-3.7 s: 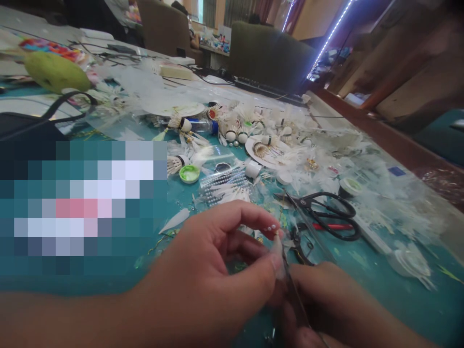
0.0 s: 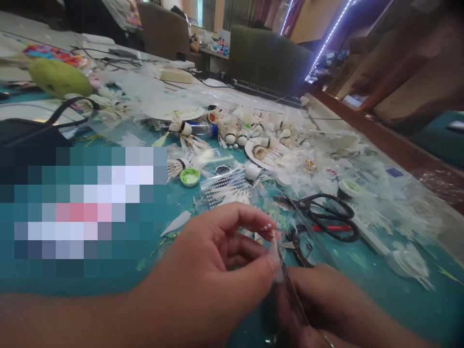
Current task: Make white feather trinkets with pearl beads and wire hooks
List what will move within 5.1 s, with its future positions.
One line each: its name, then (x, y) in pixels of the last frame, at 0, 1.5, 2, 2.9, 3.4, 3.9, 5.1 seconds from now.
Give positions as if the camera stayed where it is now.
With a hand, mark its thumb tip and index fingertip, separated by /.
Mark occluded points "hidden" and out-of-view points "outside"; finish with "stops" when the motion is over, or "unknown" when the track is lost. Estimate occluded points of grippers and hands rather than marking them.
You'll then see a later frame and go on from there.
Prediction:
white feather trinket with wire: (276, 258) (278, 263) (276, 264) (277, 267) (277, 265) (277, 259) (273, 274)
small silver scissors: (293, 293) (294, 293) (294, 292) (295, 298) (294, 295) (296, 293) (294, 307)
left hand: (286, 257)/(273, 234) (288, 260)/(275, 236) (284, 264)/(273, 236) (286, 267)/(277, 239) (286, 264)/(280, 237) (282, 265)/(277, 238) (285, 255)/(270, 225)
right hand: (287, 335)/(283, 341) (280, 336)/(278, 337) (290, 341)/(288, 341) outside/(277, 339) (285, 337)/(294, 344) (290, 337)/(298, 343) outside/(294, 347)

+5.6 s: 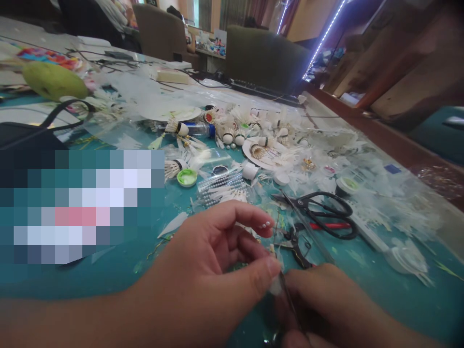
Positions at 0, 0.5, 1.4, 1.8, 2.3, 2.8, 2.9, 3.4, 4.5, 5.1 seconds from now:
white feather trinket with wire: (274, 277) (276, 280) (272, 284) (270, 288) (268, 288) (270, 292) (270, 292) (268, 292) (266, 292) (276, 282)
small silver scissors: (293, 309) (292, 307) (290, 311) (288, 308) (284, 305) (284, 310) (285, 311) (283, 312) (297, 288) (328, 258)
left hand: (283, 262)/(271, 230) (284, 265)/(273, 230) (276, 271)/(273, 229) (278, 269)/(272, 228) (280, 272)/(268, 229) (283, 275)/(268, 231) (284, 274)/(267, 230) (279, 273)/(267, 229) (271, 281)/(276, 226) unknown
right hand: (271, 338)/(287, 340) (267, 335)/(296, 339) (261, 343)/(291, 347) (273, 342)/(294, 343) (280, 339)/(288, 339) outside/(293, 344) outside/(292, 346) outside (278, 328)/(276, 318) (347, 258)/(271, 222)

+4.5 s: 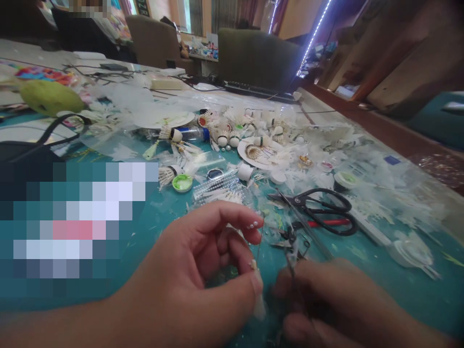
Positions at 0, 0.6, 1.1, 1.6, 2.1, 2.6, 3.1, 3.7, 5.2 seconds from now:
white feather trinket with wire: (258, 295) (269, 284) (277, 276) (270, 285) (276, 298) (272, 251) (294, 291) outside (320, 333)
small silver scissors: (296, 288) (324, 257) (310, 270) (299, 282) (303, 281) (332, 251) (342, 252) (326, 300) (362, 287)
right hand: (276, 330)/(276, 320) (340, 256)/(267, 222) (267, 303)/(266, 232) (264, 316)/(254, 238) (277, 327)/(260, 230) (330, 292)/(288, 198) (395, 247)/(289, 248) (399, 301)/(284, 308) (305, 273)/(328, 250)

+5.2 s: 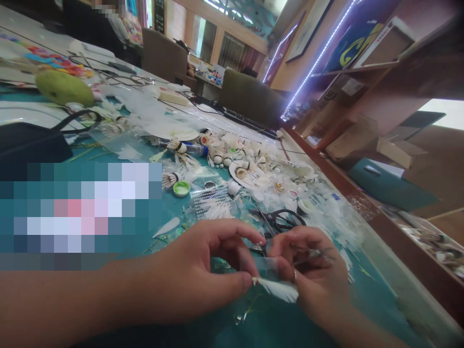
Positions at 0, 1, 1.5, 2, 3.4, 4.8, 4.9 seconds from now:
white feather trinket with wire: (277, 289) (272, 281) (271, 278) (264, 276) (255, 260) (274, 263) (274, 262)
small silver scissors: (301, 262) (299, 224) (299, 217) (293, 242) (280, 229) (265, 251) (266, 250)
left hand: (253, 281)/(263, 247) (248, 269)/(255, 246) (248, 268)/(254, 249) (245, 269)/(254, 253) (249, 258)/(255, 248) (260, 264)/(258, 242) (261, 263)/(258, 241)
right hand: (272, 257)/(286, 243) (280, 224)/(302, 224) (279, 225)/(288, 205) (279, 263)/(269, 248) (271, 242)/(275, 220) (266, 253)/(259, 237) (264, 249)/(259, 240)

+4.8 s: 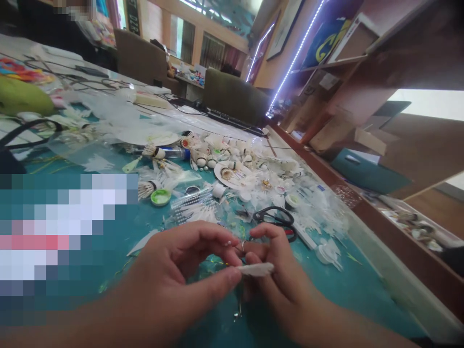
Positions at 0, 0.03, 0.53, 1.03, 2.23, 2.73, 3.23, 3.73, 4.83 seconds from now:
white feather trinket with wire: (255, 270) (255, 268) (252, 265) (236, 244) (226, 236) (238, 258) (244, 272) (238, 257) (241, 263)
small silver scissors: (243, 259) (243, 258) (245, 255) (249, 268) (246, 235) (246, 235) (246, 235) hidden hidden
long metal tweezers: hidden hidden (261, 231) (261, 231) hidden (273, 217) (298, 197) (338, 195) (307, 206)
left hand: (242, 272)/(238, 249) (242, 271)/(239, 248) (246, 262)/(231, 239) (234, 250)/(214, 229) (210, 235)/(207, 199) (216, 254)/(232, 223) (216, 262)/(239, 242) (215, 256)/(229, 231) (224, 257)/(240, 240)
right hand: (249, 258)/(244, 242) (247, 254)/(244, 244) (237, 270)/(223, 251) (249, 288)/(233, 271) (257, 232)/(257, 232) (274, 227)/(256, 207) (297, 193)/(292, 180) (320, 176)/(308, 188) (317, 184)/(275, 207)

